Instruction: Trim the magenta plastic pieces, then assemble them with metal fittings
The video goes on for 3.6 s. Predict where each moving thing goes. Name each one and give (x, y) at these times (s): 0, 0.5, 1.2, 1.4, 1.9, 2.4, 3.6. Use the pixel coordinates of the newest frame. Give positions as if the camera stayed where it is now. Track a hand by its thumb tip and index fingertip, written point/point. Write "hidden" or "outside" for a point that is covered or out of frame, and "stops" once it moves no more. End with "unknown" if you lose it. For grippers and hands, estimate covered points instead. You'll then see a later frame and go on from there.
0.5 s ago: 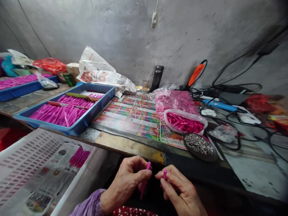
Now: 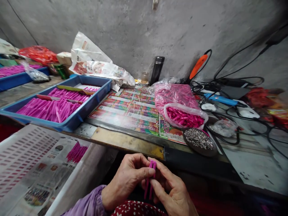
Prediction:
magenta plastic stick: (148, 179) (149, 178) (152, 160) (156, 138) (158, 120) (175, 146) (179, 128)
magenta plastic stick: (153, 180) (152, 178) (155, 161) (159, 138) (161, 121) (177, 147) (182, 130)
left hand: (158, 170)/(149, 172) (157, 168)/(150, 171) (161, 149)/(154, 155) (167, 129)/(158, 134) (172, 111)/(162, 117) (185, 147)/(179, 146) (198, 124)/(184, 127)
right hand: (151, 178)/(146, 160) (148, 176)/(145, 158) (153, 158)/(149, 143) (155, 136)/(151, 124) (156, 119)/(152, 110) (175, 148)/(176, 135) (176, 128)/(172, 119)

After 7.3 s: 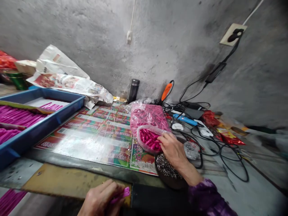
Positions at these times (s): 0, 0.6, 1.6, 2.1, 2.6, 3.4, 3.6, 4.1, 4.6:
magenta plastic stick: (120, 194) outside outside outside outside outside hidden hidden hidden
magenta plastic stick: (121, 197) outside outside outside outside outside hidden hidden hidden
left hand: (122, 194)/(122, 199) outside outside outside outside outside outside outside outside
right hand: (161, 142)/(157, 142) outside outside outside outside outside outside outside outside

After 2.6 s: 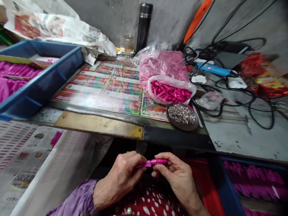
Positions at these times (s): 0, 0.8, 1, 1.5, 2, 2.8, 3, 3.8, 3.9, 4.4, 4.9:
magenta plastic stick: (143, 163) (143, 171) hidden hidden hidden hidden hidden hidden hidden hidden hidden
magenta plastic stick: (144, 166) (143, 173) hidden hidden hidden hidden hidden hidden hidden hidden hidden
glossy magenta tapered cap: (159, 161) (153, 171) (154, 173) (153, 175) (154, 175) (152, 150) (150, 149) (154, 157) (153, 158) (153, 159) (154, 153)
left hand: (143, 166)/(145, 168) (144, 173)/(145, 173) (147, 176)/(146, 176) (147, 176)/(145, 179) (148, 175)/(145, 178) (142, 149)/(146, 150) (142, 148)/(145, 151) (147, 156)/(149, 160) (148, 157)/(149, 160) (148, 158)/(148, 163) (147, 158)/(149, 163)
right hand: (154, 164)/(156, 160) (149, 174)/(149, 169) (151, 177)/(149, 172) (147, 177)/(146, 176) (148, 178)/(147, 176) (179, 128)/(181, 120) (178, 128)/(178, 122) (160, 154)/(160, 161) (158, 154)/(159, 161) (158, 155)/(157, 163) (158, 165)/(150, 157)

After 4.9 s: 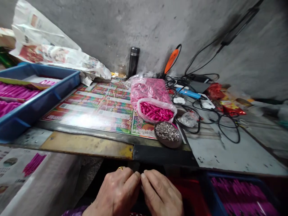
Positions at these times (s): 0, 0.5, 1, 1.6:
glossy magenta tapered cap: (143, 174) (144, 167) (142, 166) (143, 169)
left hand: (137, 179)/(138, 186) (136, 167)/(139, 170) (134, 166)/(136, 170) (133, 170)/(135, 175)
right hand: (147, 187)/(139, 178) (169, 145)/(167, 139) (167, 142)/(165, 139) (155, 161)/(155, 167)

